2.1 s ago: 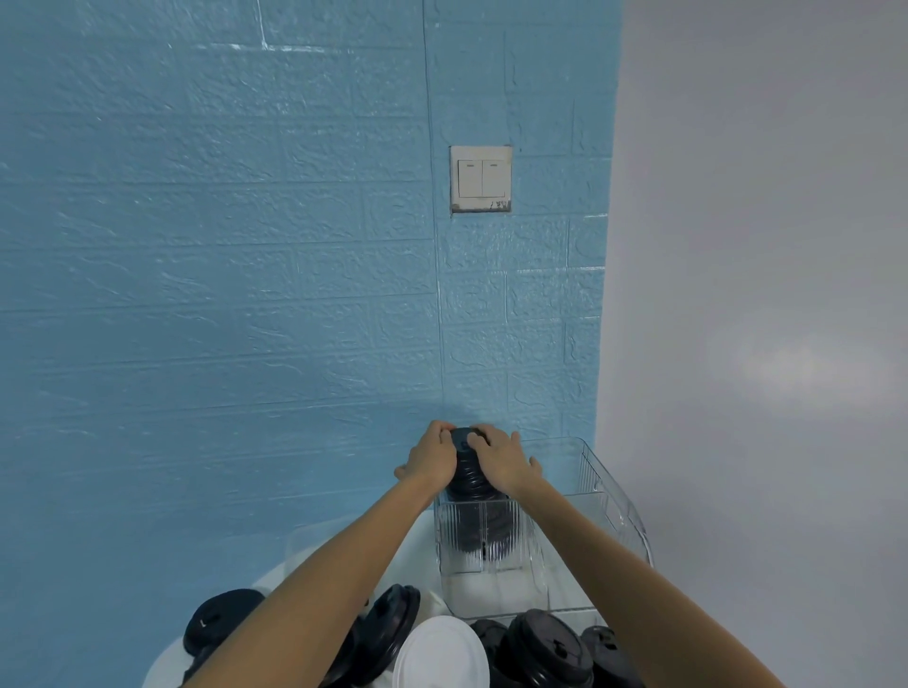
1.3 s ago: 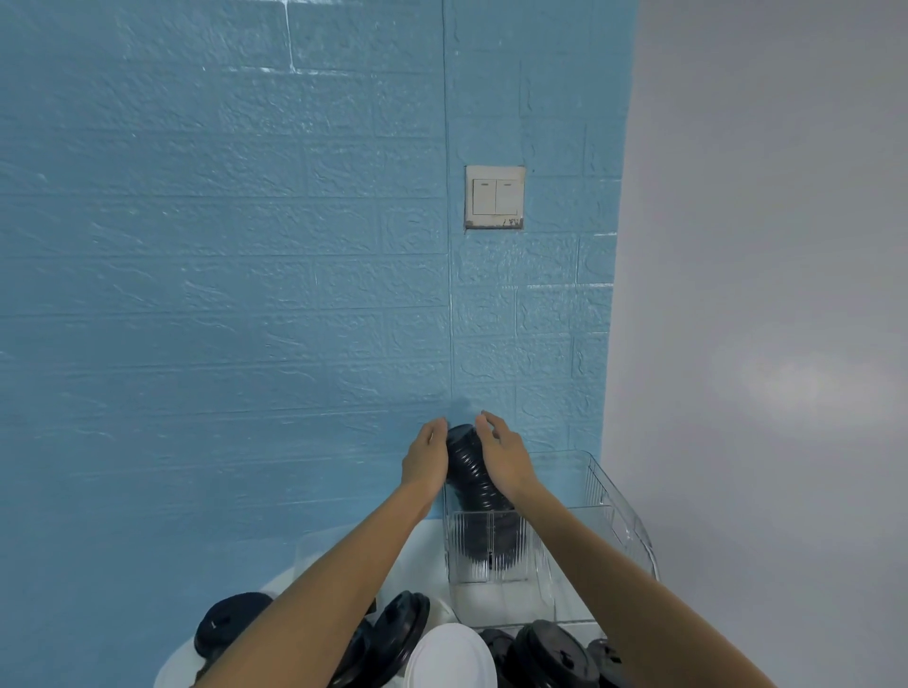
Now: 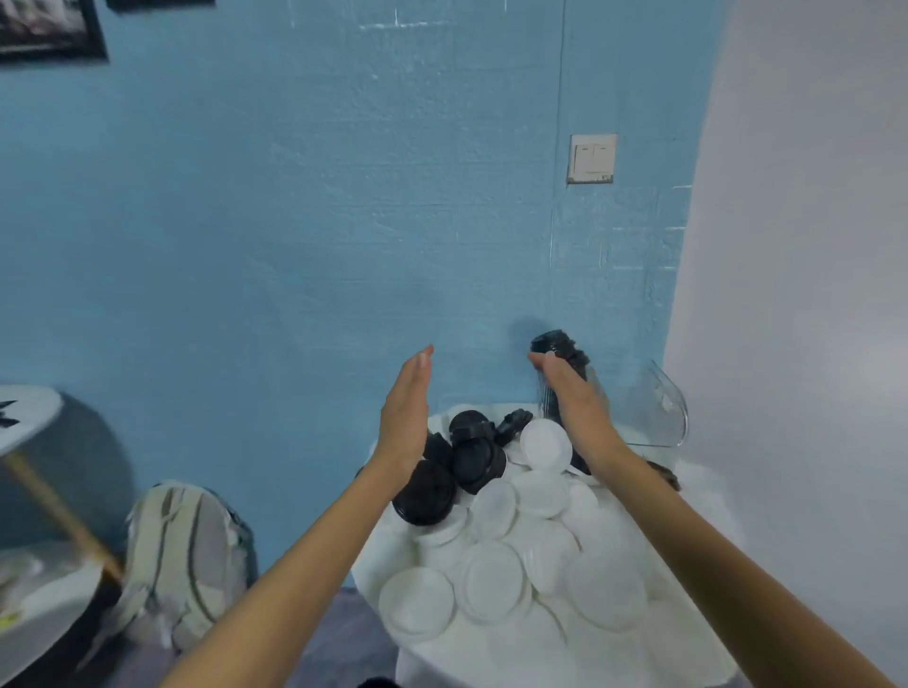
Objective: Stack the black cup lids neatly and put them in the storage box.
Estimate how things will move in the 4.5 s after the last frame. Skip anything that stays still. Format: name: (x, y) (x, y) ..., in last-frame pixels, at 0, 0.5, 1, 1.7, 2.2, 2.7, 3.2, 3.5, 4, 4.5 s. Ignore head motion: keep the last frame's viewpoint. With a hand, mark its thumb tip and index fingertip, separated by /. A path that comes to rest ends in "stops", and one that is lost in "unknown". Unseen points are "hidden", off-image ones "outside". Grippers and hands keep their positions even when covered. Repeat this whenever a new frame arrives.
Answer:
short stack of black lids: (424, 494) (429, 489) (428, 474) (428, 446) (424, 440) (458, 435) (454, 445) (444, 447) (419, 458) (431, 455)
black cup lid: (471, 428) (471, 428) (471, 428) (468, 424) (470, 378) (460, 428) hidden hidden hidden hidden
black cup lid: (477, 464) (477, 464) (477, 464) (477, 464) (477, 464) hidden hidden hidden (470, 457) (461, 403)
left hand: (423, 355)/(433, 343) (450, 507)/(439, 463) (451, 497)/(429, 444) (450, 456)/(430, 411) (456, 454)/(417, 409) (485, 469)/(448, 388) (494, 474)/(450, 414) (475, 469)/(440, 421) (453, 482)/(419, 436) (462, 481)/(429, 433)
right hand: (549, 357)/(528, 351) (503, 435)/(486, 430) (485, 469)/(480, 455) (449, 421)/(479, 406) (440, 388)/(470, 365) (448, 463)/(444, 404) (445, 444)/(449, 403) (435, 444)/(441, 406) (454, 500)/(460, 442) (438, 428)/(453, 378)

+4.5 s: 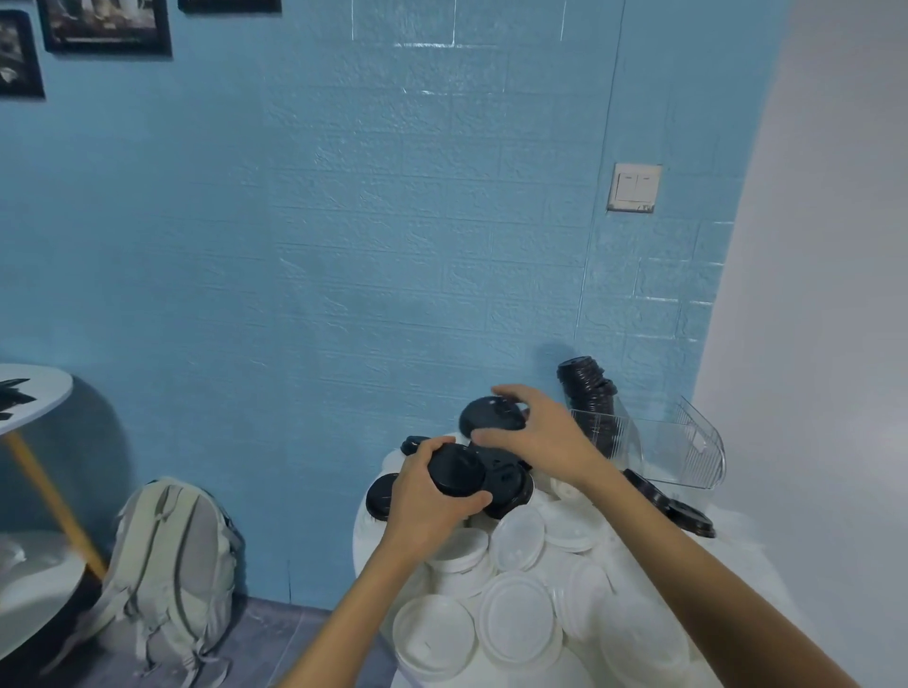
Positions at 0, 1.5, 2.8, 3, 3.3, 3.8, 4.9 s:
short stack of black lids: (457, 470) (443, 471) (443, 477) (444, 472) (453, 468) (447, 471) (338, 489)
black cup lid: (504, 479) (507, 434) hidden hidden hidden hidden hidden
black cup lid: hidden (503, 488) (495, 483) (502, 435) (464, 449) (448, 464) hidden
black cup lid: (380, 496) (380, 496) (380, 496) (380, 496) (380, 496) (380, 496) (381, 469)
left hand: (491, 501)/(458, 446) (481, 499)/(441, 445) (483, 507)/(444, 457) (484, 502)/(445, 450) (492, 499)/(449, 433) (479, 498)/(450, 445) (374, 514)/(343, 469)
right hand: (472, 440)/(488, 391) (488, 452)/(507, 433) (479, 523)/(504, 490) (482, 461)/(498, 429) (451, 490)/(453, 428) (442, 498)/(438, 433) (371, 497)/(383, 466)

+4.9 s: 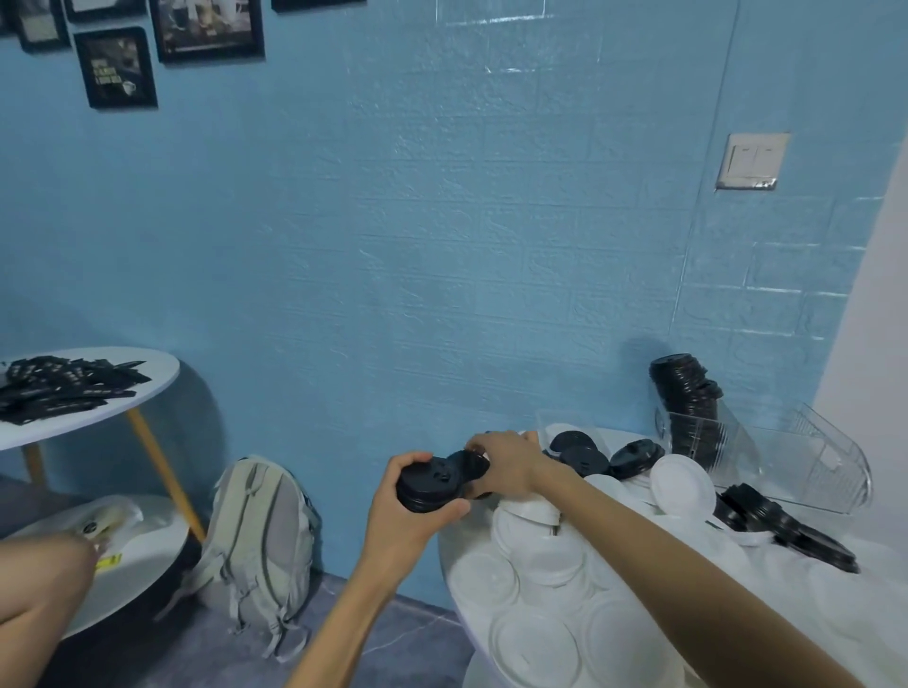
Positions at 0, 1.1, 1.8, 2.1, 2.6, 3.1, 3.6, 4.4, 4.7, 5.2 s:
short stack of black lids: (428, 484) (561, 479) (499, 444) (496, 442) (504, 439) (515, 433) (534, 424) (498, 424) (500, 423) (540, 424)
black cup lid: (470, 465) (564, 475) hidden hidden hidden hidden hidden hidden hidden hidden
black cup lid: hidden hidden (553, 471) (547, 463) (573, 434) (565, 402) (542, 412) hidden hidden hidden
black cup lid: hidden hidden hidden hidden (572, 447) (572, 447) (572, 447) (555, 461) (561, 415) (560, 401)
left hand: (466, 512)/(434, 464) (602, 515)/(563, 446) (530, 470)/(496, 420) (524, 467)/(491, 419) (533, 463)/(500, 416) (551, 461)/(517, 410) (568, 455)/(534, 397) (535, 446)/(495, 397) (536, 446)/(498, 397) (582, 453)/(530, 388)
right hand: (457, 493)/(467, 462) (557, 487)/(554, 439) (530, 446)/(529, 425) (552, 494)/(521, 438) (566, 469)/(555, 430) (553, 433)/(545, 396) (525, 441)/(524, 405) (535, 476)/(536, 449) (545, 429)/(550, 405) (531, 425)/(527, 392)

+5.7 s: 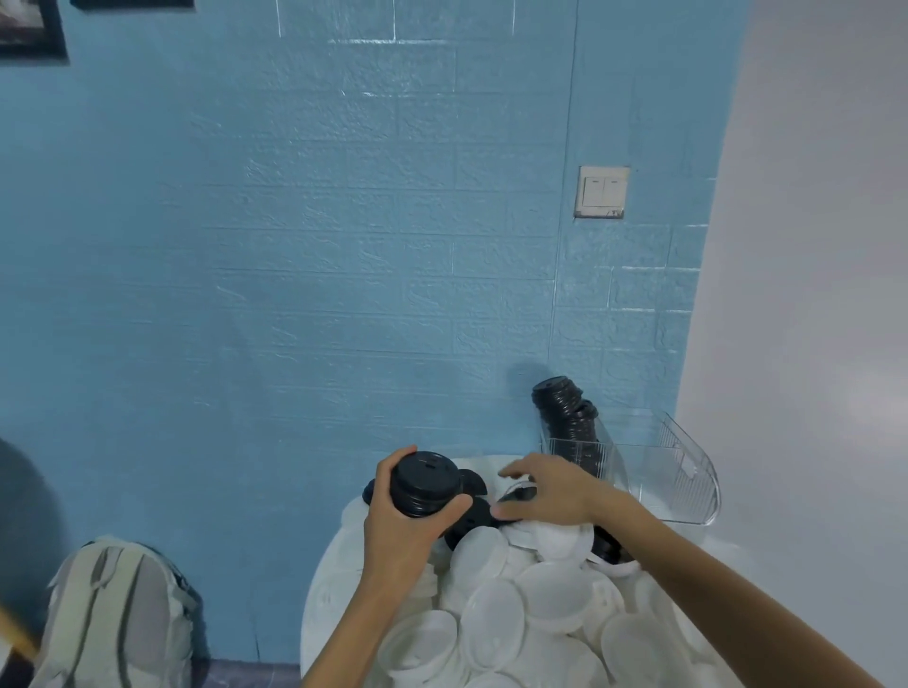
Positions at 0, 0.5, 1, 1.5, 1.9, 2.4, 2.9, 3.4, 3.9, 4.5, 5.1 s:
short stack of black lids: (426, 484) (430, 481) (431, 481) (435, 488) (398, 479) (394, 484) (408, 479) (415, 477) (399, 482) (397, 483) (411, 479)
black cup lid: (519, 495) (513, 495) (491, 435) (438, 474) hidden hidden hidden hidden hidden hidden hidden
black cup lid: hidden hidden hidden hidden (465, 527) (455, 521) (441, 416) (419, 460) hidden hidden hidden
black cup lid: hidden hidden hidden hidden hidden hidden (466, 527) (466, 527) (459, 523) (459, 505) (413, 461)
left hand: (468, 506)/(420, 449) (473, 503)/(423, 446) (476, 506)/(427, 447) (478, 511)/(430, 453) (441, 491)/(391, 446) (436, 498)/(387, 451) (453, 496)/(402, 443) (464, 491)/(411, 438) (440, 488)/(392, 449) (438, 492)/(390, 450) (458, 490)/(400, 437)
right hand: (492, 511)/(498, 474) (498, 509)/(501, 498) (494, 443)/(495, 430) (436, 499)/(434, 471) (443, 501)/(461, 480) (449, 540)/(461, 499) (436, 416)/(438, 398) (410, 476)/(407, 452) (440, 533)/(473, 506) (443, 492)/(476, 482) (398, 464)/(402, 447)

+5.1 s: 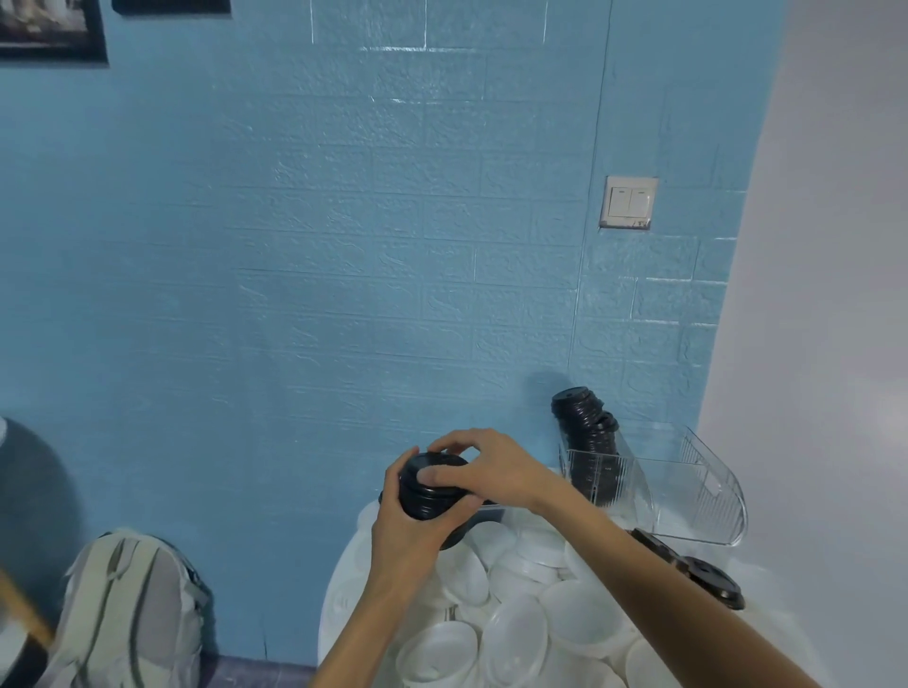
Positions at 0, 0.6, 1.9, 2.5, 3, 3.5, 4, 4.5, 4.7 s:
short stack of black lids: (433, 488) (347, 488) (335, 493) (364, 483) (401, 490) (355, 491) (336, 495) (342, 499) (342, 499)
black cup lid: hidden (398, 504) (393, 496) (389, 418) (397, 463) hidden hidden hidden hidden
left hand: (480, 501)/(421, 445) (385, 492)/(344, 457) (372, 499)/(334, 464) (399, 490)/(362, 447) (440, 503)/(386, 434) (393, 493)/(350, 453) (368, 496)/(329, 461) (376, 502)/(336, 464) (375, 503)/(336, 465)
right hand: (420, 472)/(423, 454) (401, 436)/(412, 437) (383, 524)/(407, 526) (380, 426)/(380, 414) (395, 493)/(389, 458) (374, 426)/(367, 431) (374, 493)/(389, 468) (379, 508)/(384, 487) (380, 502)/(383, 484)

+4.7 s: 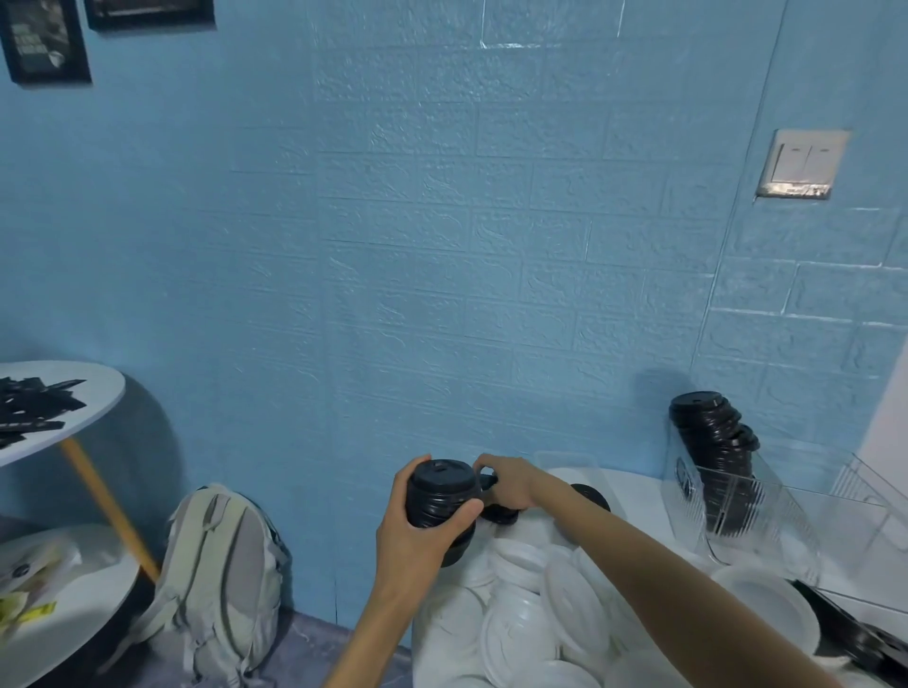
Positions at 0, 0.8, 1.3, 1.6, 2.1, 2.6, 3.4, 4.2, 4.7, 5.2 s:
short stack of black lids: (443, 499) (674, 460) (814, 466) (904, 456) outside (854, 425) (830, 444) (823, 447) (837, 463) (835, 467)
black cup lid: (495, 496) (676, 421) hidden hidden hidden hidden hidden hidden hidden hidden
left hand: (479, 508)/(436, 460) (738, 477)/(659, 417) (896, 485)/(800, 406) outside/(898, 395) outside/(890, 372) (865, 385)/(839, 418) (830, 407)/(790, 422) (835, 415)/(790, 425) (847, 425)/(801, 434) (834, 433)/(803, 426)
right hand: (471, 499)/(473, 479) (664, 426)/(651, 380) (838, 410)/(802, 388) outside/(872, 408) outside/(904, 373) (867, 389)/(846, 397) (872, 415)/(844, 424) (849, 418)/(839, 428) (858, 423)/(857, 427) (849, 428)/(849, 428)

